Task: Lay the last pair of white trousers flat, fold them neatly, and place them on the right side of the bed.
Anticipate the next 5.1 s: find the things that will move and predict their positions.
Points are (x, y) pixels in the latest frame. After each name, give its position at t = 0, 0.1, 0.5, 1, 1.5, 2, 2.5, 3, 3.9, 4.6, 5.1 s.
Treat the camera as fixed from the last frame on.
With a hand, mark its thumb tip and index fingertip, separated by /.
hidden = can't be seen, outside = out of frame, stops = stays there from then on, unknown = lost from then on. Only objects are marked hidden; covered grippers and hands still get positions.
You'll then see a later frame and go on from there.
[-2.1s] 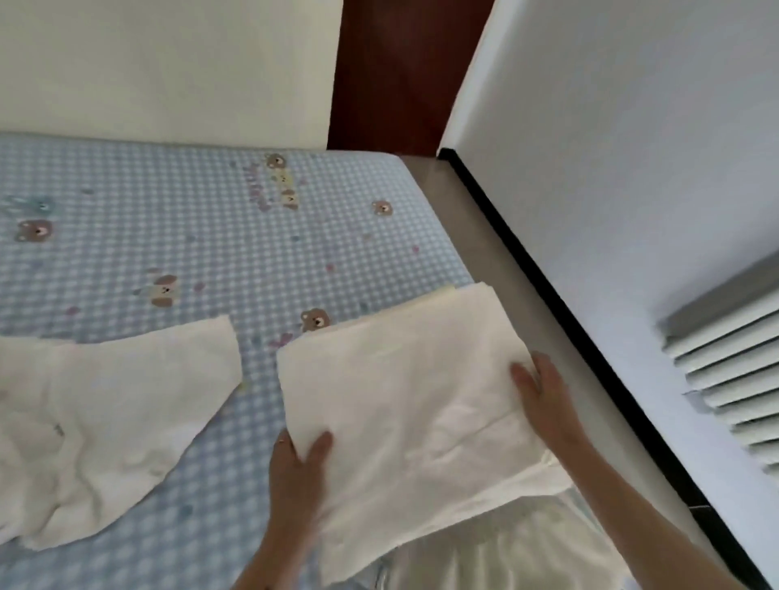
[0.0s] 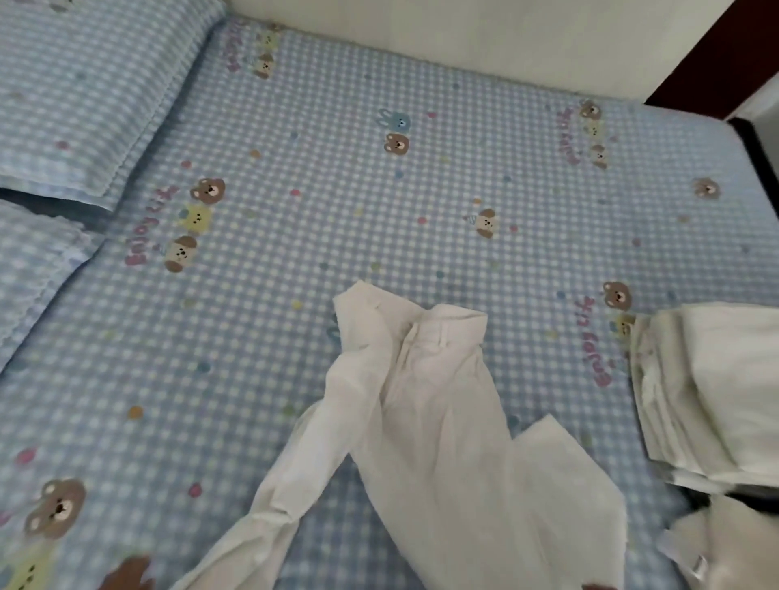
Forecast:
white trousers: (426, 450) (426, 450) (410, 414) (418, 363) hidden hidden hidden hidden (360, 580) (372, 573) outside

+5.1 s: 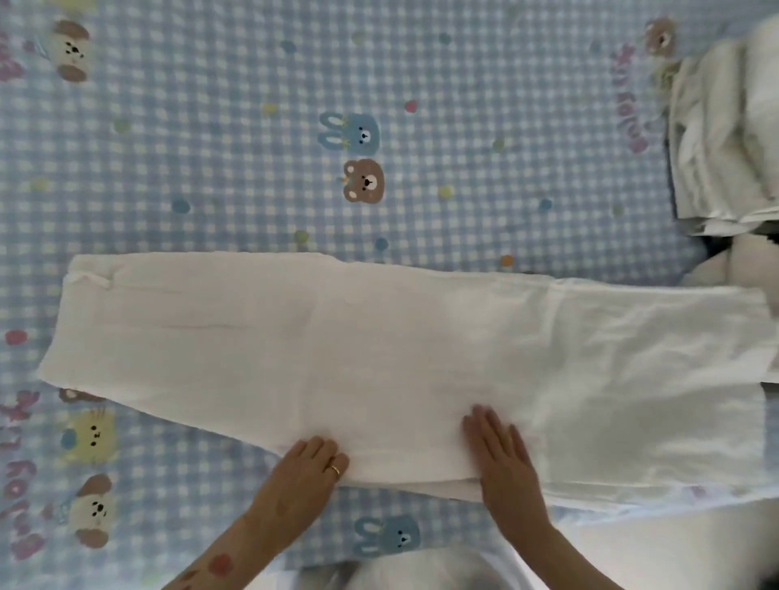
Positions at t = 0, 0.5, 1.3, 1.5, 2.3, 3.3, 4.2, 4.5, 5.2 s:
white trousers: (426, 377) (426, 377) (592, 408) (605, 404) (631, 401) (478, 380) (392, 384) (483, 392) (543, 402)
left hand: (306, 498)/(326, 481) (474, 452)/(425, 444) (707, 361)/(706, 345) (717, 360)/(714, 334) (748, 342)/(756, 347) (283, 402)/(256, 374) (329, 414)/(312, 364) (294, 462)/(298, 383) (391, 388)/(390, 341)
right hand: (500, 472)/(468, 423) (709, 510)/(675, 456) (751, 454)/(761, 450) (769, 455)/(775, 459) (735, 492)/(738, 499) (453, 430)/(453, 371) (280, 317)/(293, 314) (470, 365)/(463, 365) (541, 387)/(542, 380)

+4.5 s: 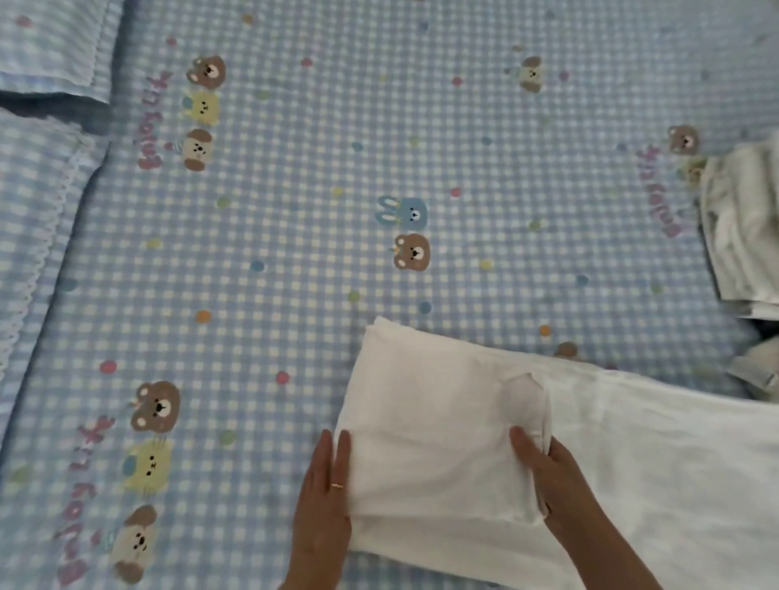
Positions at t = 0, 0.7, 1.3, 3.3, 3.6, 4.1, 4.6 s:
white trousers: (523, 462) (589, 483) (599, 486) (480, 456) (468, 450) (473, 453) outside
left hand: (327, 518)/(340, 433) (429, 448)/(431, 400) (538, 504)/(539, 451) (433, 322)/(437, 336) (404, 373)/(403, 369) (402, 419)/(387, 392) outside/(756, 292)
right hand: (510, 431)/(502, 431) (585, 464)/(586, 457) (655, 493)/(690, 478) (384, 479)/(403, 426) (517, 371)/(537, 340) (571, 445)/(602, 419) outside

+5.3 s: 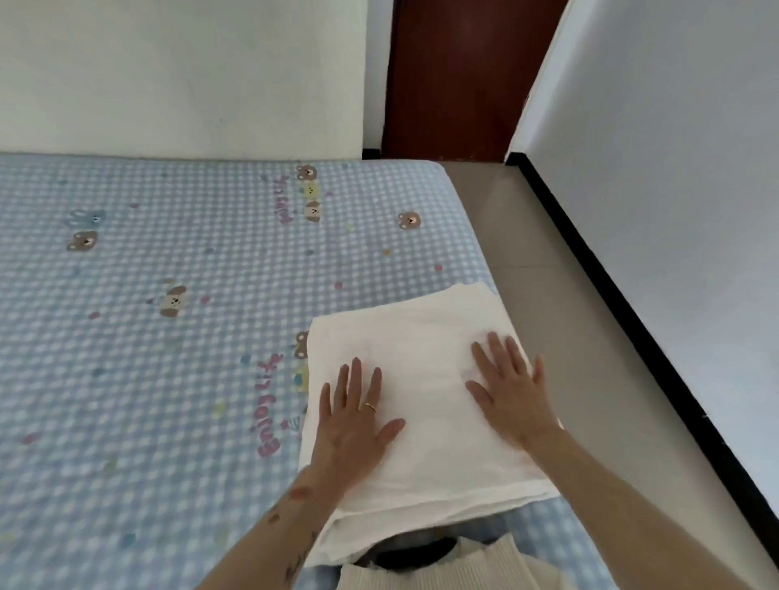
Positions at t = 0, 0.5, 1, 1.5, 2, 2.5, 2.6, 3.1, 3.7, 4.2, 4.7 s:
white trousers: (420, 401) (420, 401) (420, 401) (420, 401) (420, 401) (428, 406) (425, 406) (425, 408) (424, 297) (412, 140) (395, 136)
stack of folded pale trousers: (408, 517) (408, 517) (408, 517) (408, 517) (408, 517) (443, 429) (440, 424) (437, 421) (430, 335) (414, 180) (402, 159)
left hand: (398, 415)/(369, 366) (402, 439)/(379, 401) (572, 552)/(507, 517) (513, 465)/(490, 521) (457, 438)/(447, 499) (451, 461)/(437, 483) (450, 461)/(439, 489) (457, 459)/(432, 494) (453, 335)/(423, 364) (419, 159)/(396, 183) (398, 148)/(387, 171)
right hand: (473, 381)/(480, 344) (477, 397)/(484, 361) outside (609, 274)/(575, 226) (422, 321)/(398, 281) (408, 347)/(388, 347) (407, 352)/(389, 353) (416, 362)/(401, 358) (426, 260)/(418, 262) (414, 107)/(401, 121) (397, 109)/(389, 124)

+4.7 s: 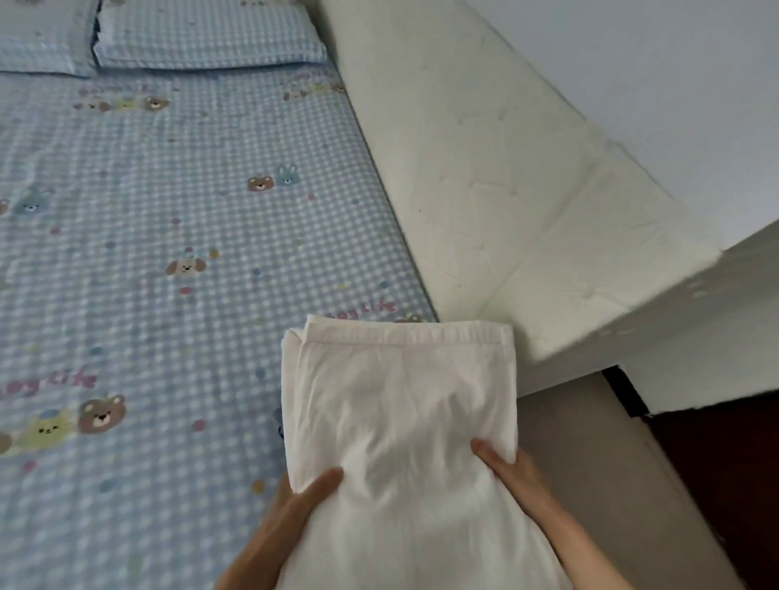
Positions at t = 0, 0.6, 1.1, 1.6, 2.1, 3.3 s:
white trousers: (404, 456) (356, 461) stops
stack of folded pale trousers: (396, 480) (349, 484) stops
pile of clothes with cream knit on top: outside outside outside outside outside (174, 513)
left hand: (337, 474)/(318, 459) (310, 475)/(266, 481) (354, 524)/(332, 474) outside outside (136, 547)/(111, 522)
right hand: (469, 446)/(472, 434) (413, 445)/(432, 425) (354, 448)/(379, 422) outside outside (194, 505)/(247, 454)

